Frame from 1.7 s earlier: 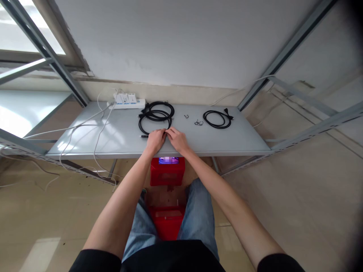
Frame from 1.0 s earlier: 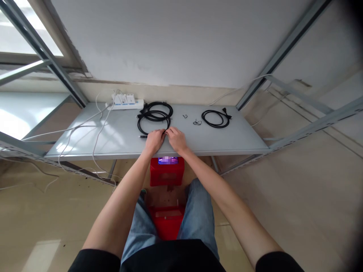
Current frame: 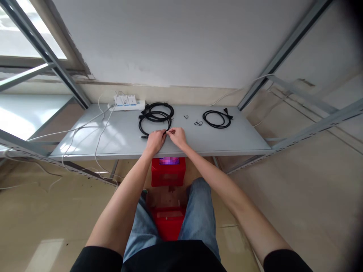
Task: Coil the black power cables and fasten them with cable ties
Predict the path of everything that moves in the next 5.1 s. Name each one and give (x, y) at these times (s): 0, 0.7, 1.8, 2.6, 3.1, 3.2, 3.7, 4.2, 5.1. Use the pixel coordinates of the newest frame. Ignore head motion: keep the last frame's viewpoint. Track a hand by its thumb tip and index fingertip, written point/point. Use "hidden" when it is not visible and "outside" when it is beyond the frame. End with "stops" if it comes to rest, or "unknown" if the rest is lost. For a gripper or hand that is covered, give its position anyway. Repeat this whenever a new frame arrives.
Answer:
coiled black power cable: (155, 125) (155, 124) (155, 125) (155, 125) (155, 124) (155, 124) (155, 125) (154, 125) (150, 143)
black twist tie: (167, 131) (166, 133) hidden hidden (167, 132) (168, 133) (167, 134) (167, 133) (137, 160)
left hand: (166, 133)/(167, 134) (165, 135)/(166, 135) (165, 134)/(167, 133) (165, 134)/(167, 134) (166, 134)/(166, 135) (165, 134)/(166, 134) (165, 134)/(167, 134) (167, 134)/(162, 135) (135, 155)/(138, 158)
right hand: (167, 132)/(167, 134) (164, 135)/(166, 136) (167, 134)/(164, 134) (167, 133)/(166, 135) (170, 133)/(169, 136) (169, 133)/(169, 137) (169, 135)/(169, 139) (178, 126)/(175, 132) (178, 127)/(174, 132)

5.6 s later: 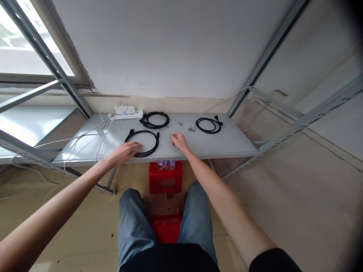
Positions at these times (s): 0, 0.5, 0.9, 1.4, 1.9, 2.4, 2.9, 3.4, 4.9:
coiled black power cable: (142, 143) (140, 145) (125, 124) (147, 134) (147, 133) (150, 131) (151, 134) (149, 135) (147, 133)
black twist tie: (127, 158) (120, 153) (111, 143) (132, 144) (132, 143) (134, 137) (133, 137) (131, 137) (129, 135)
black twist tie: (181, 124) (181, 124) (181, 124) (175, 123) (167, 134) (164, 129) hidden hidden hidden
left hand: (135, 151)/(142, 147) (149, 159)/(146, 161) (130, 130)/(127, 130) (159, 139)/(157, 141) (160, 140)/(158, 141) (157, 142)/(160, 140) (163, 142)/(158, 146) (161, 142)/(160, 142) (154, 142)/(157, 141)
right hand: (171, 135)/(170, 138) (182, 133)/(177, 129) (180, 127)/(179, 123) (177, 128)/(174, 124) (167, 135)/(165, 138) (164, 133)/(163, 135) (162, 135)/(161, 138) (163, 137)/(160, 141) (162, 138)/(157, 137)

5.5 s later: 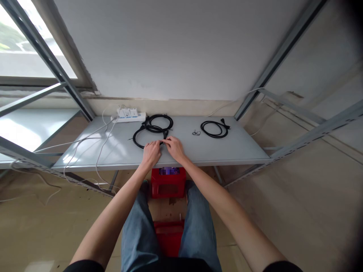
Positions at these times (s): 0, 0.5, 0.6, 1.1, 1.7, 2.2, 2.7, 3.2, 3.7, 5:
left hand: (157, 147)/(160, 144) (158, 147)/(161, 145) (158, 147)/(161, 145) (163, 146)/(161, 146) (163, 147)/(160, 146) (162, 146)/(160, 146) (163, 146)/(160, 146) (162, 146)/(159, 147) (162, 147)/(159, 147) (162, 148)/(158, 151)

